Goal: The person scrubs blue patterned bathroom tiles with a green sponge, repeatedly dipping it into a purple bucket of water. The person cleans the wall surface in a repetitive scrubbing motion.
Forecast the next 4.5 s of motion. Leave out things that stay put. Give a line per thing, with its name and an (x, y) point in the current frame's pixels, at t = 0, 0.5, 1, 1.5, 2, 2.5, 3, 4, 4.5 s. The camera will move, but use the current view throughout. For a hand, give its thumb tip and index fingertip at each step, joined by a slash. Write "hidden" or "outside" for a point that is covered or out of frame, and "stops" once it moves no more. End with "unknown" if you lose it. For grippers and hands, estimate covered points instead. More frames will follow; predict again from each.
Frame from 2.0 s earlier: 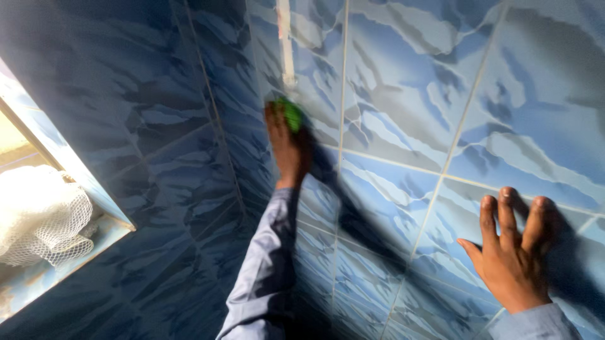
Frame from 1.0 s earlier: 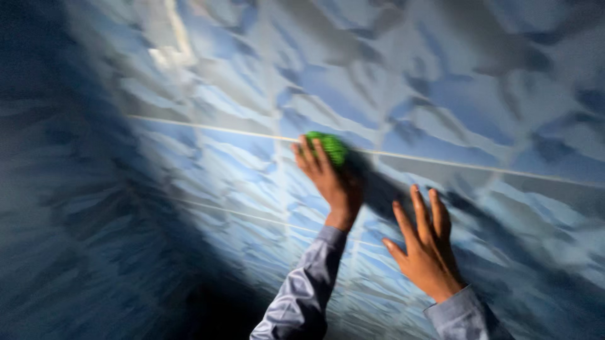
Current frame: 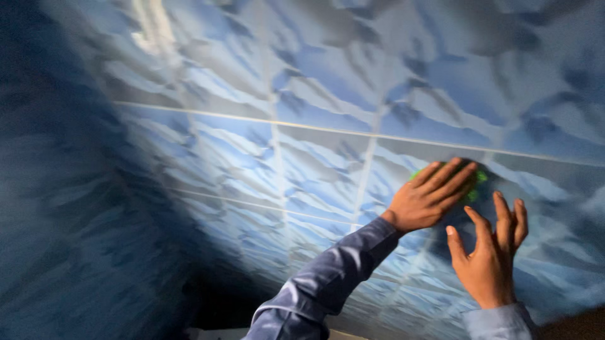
green mesh sponge: (454, 180) (259, 139) (125, 121) (207, 147) (418, 170) (521, 180) (551, 203) (247, 164) (159, 162)
left hand: (450, 199)/(472, 178) (266, 159)/(257, 124) (140, 127)/(114, 111) (218, 143)/(193, 137) (436, 185)/(433, 154) (529, 220)/(549, 174) (413, 216)/(439, 204) (197, 190)/(183, 177) (163, 201)/(155, 195)
right hand: (449, 231)/(466, 211) (338, 209)/(348, 177) (337, 216)/(346, 179) (336, 241)/(343, 200) (433, 256)/(457, 224) (525, 220)/(542, 194) (520, 211)/(555, 195) (245, 179)/(231, 164) (174, 179)/(157, 165)

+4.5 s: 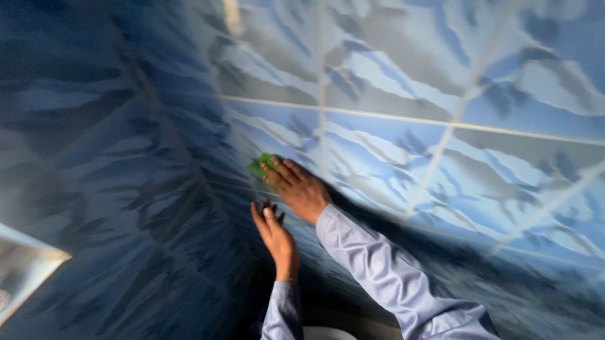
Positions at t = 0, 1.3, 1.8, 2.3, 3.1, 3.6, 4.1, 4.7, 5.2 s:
green mesh sponge: (266, 167) outside outside (369, 209) (284, 209) (510, 270) outside (518, 262) (331, 214)
left hand: (268, 211)/(255, 202) outside (482, 281)/(487, 245) (337, 251)/(316, 223) (295, 276)/(273, 253) (487, 310)/(473, 272) outside/(526, 297) (395, 273)/(381, 241) (299, 268)/(280, 246)
right hand: (282, 187)/(264, 170) outside (586, 279)/outside (358, 226)/(354, 210) (303, 230)/(285, 213) (522, 292)/(500, 272) outside (497, 252)/(529, 262) (310, 227)/(319, 211)

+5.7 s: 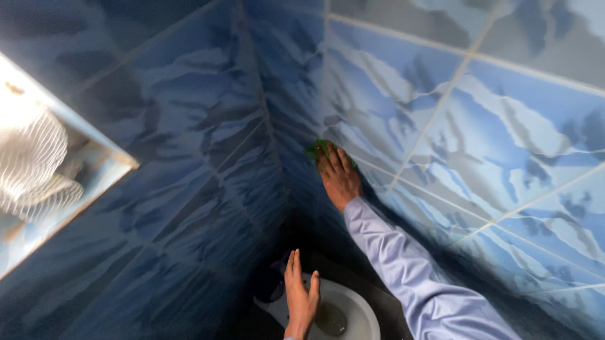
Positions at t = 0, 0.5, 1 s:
green mesh sponge: (324, 152) (290, 292) (282, 278)
left hand: (315, 273)/(295, 249) (278, 284)/(283, 276) (287, 281)/(282, 286)
right hand: (326, 174)/(317, 158) (294, 296)/(299, 270) outside

